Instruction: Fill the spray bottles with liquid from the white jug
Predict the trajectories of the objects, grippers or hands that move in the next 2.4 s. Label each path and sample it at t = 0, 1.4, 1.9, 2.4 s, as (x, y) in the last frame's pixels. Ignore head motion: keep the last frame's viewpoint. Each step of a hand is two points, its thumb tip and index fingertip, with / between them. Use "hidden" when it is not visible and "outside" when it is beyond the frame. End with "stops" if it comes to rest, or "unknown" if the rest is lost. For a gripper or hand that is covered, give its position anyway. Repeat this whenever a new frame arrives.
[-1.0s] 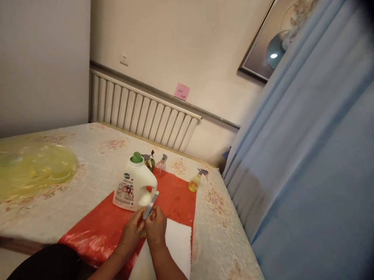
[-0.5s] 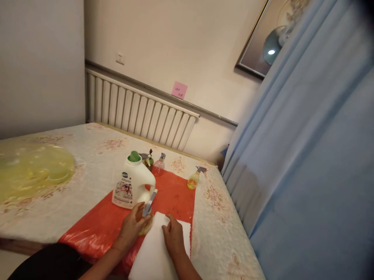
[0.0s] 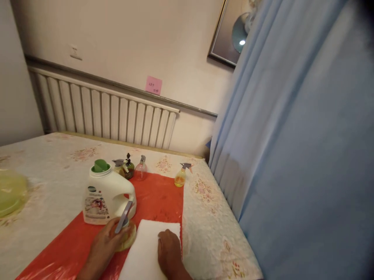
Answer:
yellow spray bottle with gray trigger: (124, 230) (171, 172) stops
left hand: (127, 224)/(126, 219) (172, 167)/(169, 167) (173, 170)/(170, 168) (162, 215)/(165, 211)

